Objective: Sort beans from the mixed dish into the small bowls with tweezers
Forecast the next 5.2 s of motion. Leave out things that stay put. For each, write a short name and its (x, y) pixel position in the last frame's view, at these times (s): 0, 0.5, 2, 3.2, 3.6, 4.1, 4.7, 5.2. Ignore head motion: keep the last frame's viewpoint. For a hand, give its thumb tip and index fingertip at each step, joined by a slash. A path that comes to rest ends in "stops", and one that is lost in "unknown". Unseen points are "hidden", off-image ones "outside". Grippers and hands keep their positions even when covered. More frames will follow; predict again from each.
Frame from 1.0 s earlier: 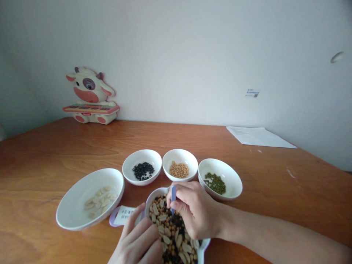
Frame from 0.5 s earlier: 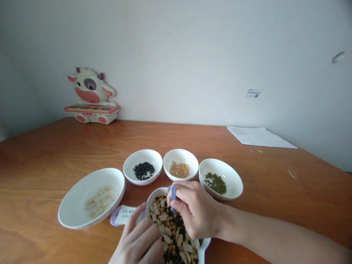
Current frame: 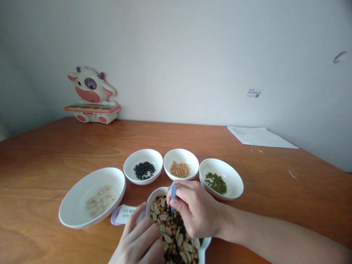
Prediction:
light purple tweezers: (173, 198) (173, 198) (200, 156) (174, 195) (171, 198) (168, 203) (170, 202) (204, 154)
right hand: (172, 200)/(173, 212) (172, 202)/(173, 212) (199, 156)/(204, 167) (173, 198)/(171, 207) (171, 200)/(171, 211) (167, 205)/(169, 216) (170, 204)/(171, 215) (207, 155)/(208, 163)

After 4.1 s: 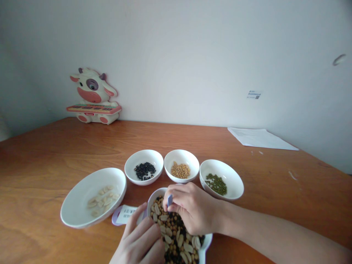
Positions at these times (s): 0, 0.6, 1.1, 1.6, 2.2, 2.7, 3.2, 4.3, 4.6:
light purple tweezers: (169, 203) (171, 202) (204, 155) (192, 166) (174, 195) (173, 196) stops
right hand: (168, 206)/(169, 216) (170, 204)/(172, 215) (208, 156)/(208, 164) (189, 165)/(187, 174) (174, 196)/(171, 205) (173, 200)/(172, 209) stops

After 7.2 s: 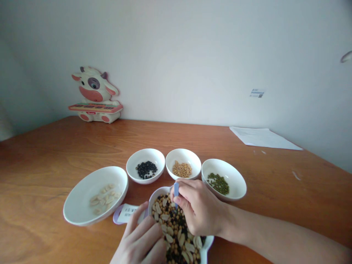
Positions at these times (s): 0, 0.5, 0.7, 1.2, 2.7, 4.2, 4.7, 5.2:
light purple tweezers: (177, 195) (178, 194) (178, 194) (178, 197) (189, 174) (176, 194) (178, 194) (176, 197)
right hand: (176, 197)/(176, 207) (177, 197)/(177, 207) (179, 198)/(179, 208) (177, 200)/(178, 211) (186, 174)/(186, 184) (175, 195)/(173, 204) (177, 196)/(176, 206) (176, 199)/(175, 209)

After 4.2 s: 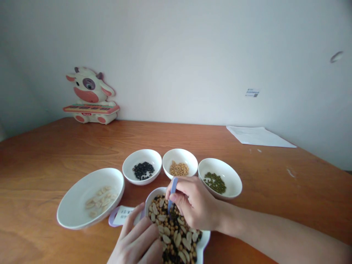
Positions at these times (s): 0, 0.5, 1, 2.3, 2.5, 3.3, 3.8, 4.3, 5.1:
light purple tweezers: (172, 194) (174, 195) (172, 197) (197, 154) (206, 151) (170, 194) (167, 200) (169, 192) (130, 153)
right hand: (171, 195)/(169, 205) (173, 197)/(172, 206) (172, 200)/(171, 210) (193, 154)/(192, 163) (206, 151)/(211, 161) (165, 195)/(164, 204) (165, 200)/(162, 211) (166, 191)/(165, 201) (123, 157)/(121, 161)

